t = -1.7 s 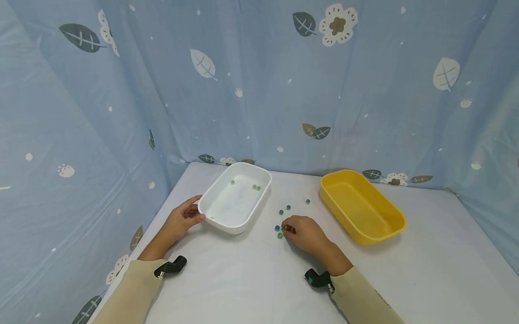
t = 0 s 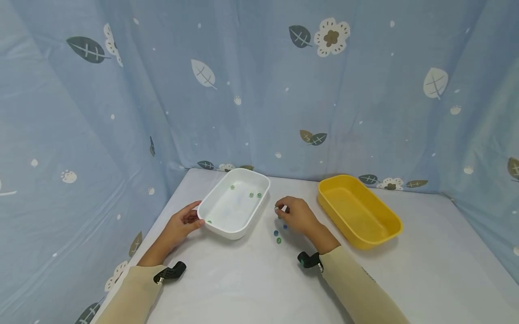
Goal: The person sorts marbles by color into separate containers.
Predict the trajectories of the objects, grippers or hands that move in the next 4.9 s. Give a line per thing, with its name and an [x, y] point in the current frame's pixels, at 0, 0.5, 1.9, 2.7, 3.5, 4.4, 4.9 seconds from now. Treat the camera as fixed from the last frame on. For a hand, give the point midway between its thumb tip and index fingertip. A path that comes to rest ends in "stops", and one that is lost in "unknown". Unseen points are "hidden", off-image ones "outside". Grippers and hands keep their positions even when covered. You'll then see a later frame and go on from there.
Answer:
green glass marble: [276, 209] [270, 192] [263, 190] hidden hidden hidden hidden
right hand: [274, 212] [267, 195] [260, 192] [261, 193] [280, 208] [279, 238] [275, 239]

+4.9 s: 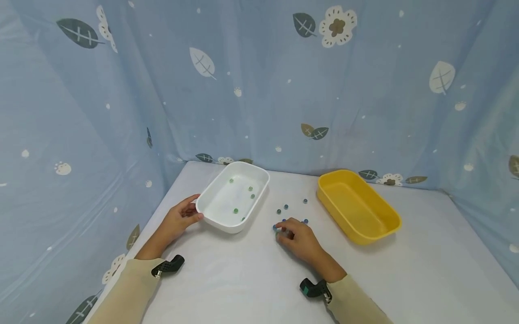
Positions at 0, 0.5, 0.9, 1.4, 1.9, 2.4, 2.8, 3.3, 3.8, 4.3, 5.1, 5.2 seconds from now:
green glass marble: [278, 234] [278, 234] [278, 234] [278, 225] [271, 210] [266, 191] [263, 185] hidden hidden hidden hidden hidden
right hand: [274, 235] [275, 237] [275, 237] [276, 228] [269, 212] [264, 193] [261, 187] [259, 186] [264, 189] [274, 196] [280, 204] [280, 205]

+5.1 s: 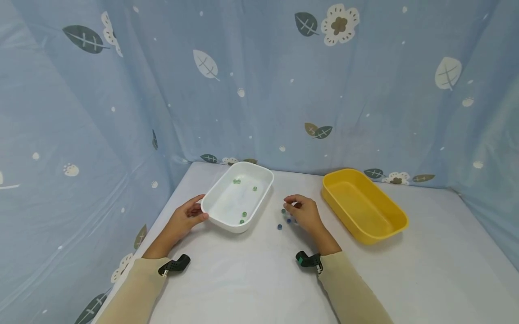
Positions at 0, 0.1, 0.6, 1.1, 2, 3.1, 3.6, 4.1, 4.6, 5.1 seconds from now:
green glass marble: [283, 212] [283, 212] [283, 212] [283, 212] [282, 210] [271, 201] [261, 204] [256, 201] [243, 206] [243, 206]
left hand: [203, 206] [203, 206] [203, 206] [203, 206] [203, 206] [203, 206] [203, 206] [203, 206] [204, 206] [194, 198]
right hand: [284, 204] [284, 205] [283, 208] [282, 210] [280, 211] [270, 205] [259, 206] [253, 204] [257, 205] [291, 207]

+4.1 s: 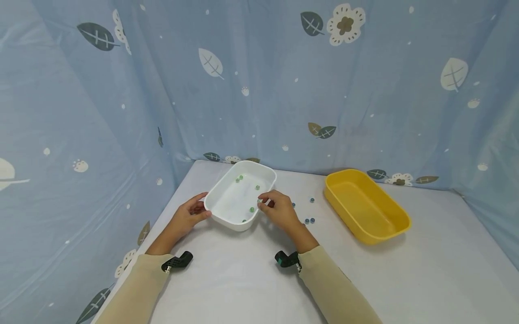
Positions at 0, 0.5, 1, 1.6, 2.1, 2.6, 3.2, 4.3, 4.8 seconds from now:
green glass marble: [259, 200] [246, 204] [246, 204] hidden hidden hidden hidden hidden hidden
blue glass marble: [282, 226] [282, 226] [282, 226] [282, 226] [282, 226] [282, 226] [282, 226] [285, 223] [296, 222]
left hand: [206, 204] [207, 204] [198, 196] [234, 219] [272, 236] [282, 234] [285, 227] [288, 228] [297, 224]
right hand: [256, 203] [260, 204] [294, 206] [362, 211] [412, 220] [411, 224] stops

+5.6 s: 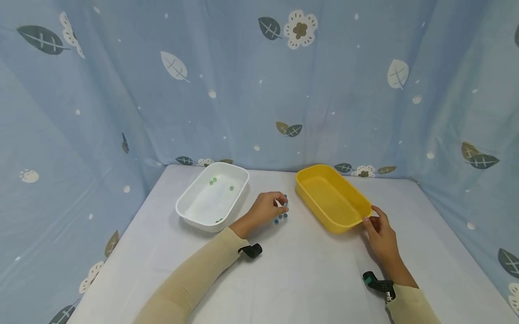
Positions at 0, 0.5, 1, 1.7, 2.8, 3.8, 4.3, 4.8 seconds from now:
blue glass marble: [286, 204] [290, 193] [298, 189] [305, 186] stops
left hand: [287, 208] [290, 197] [299, 192] [305, 187] [296, 196] [271, 210] [265, 216] [267, 218]

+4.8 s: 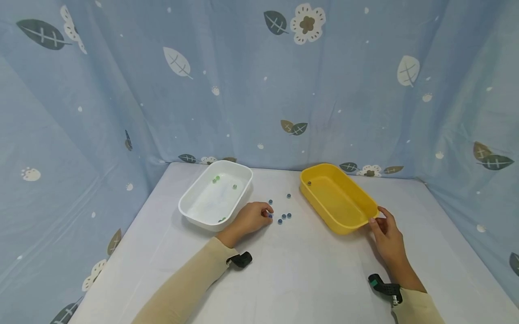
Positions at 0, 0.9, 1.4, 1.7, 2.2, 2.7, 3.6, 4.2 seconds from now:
blue glass marble: [269, 215] [275, 214] [281, 210] [282, 203] [289, 200] [290, 191] [301, 183] [306, 176]
left hand: [270, 218] [274, 217] [282, 212] [283, 205] [291, 203] [291, 193] [302, 182] [306, 176]

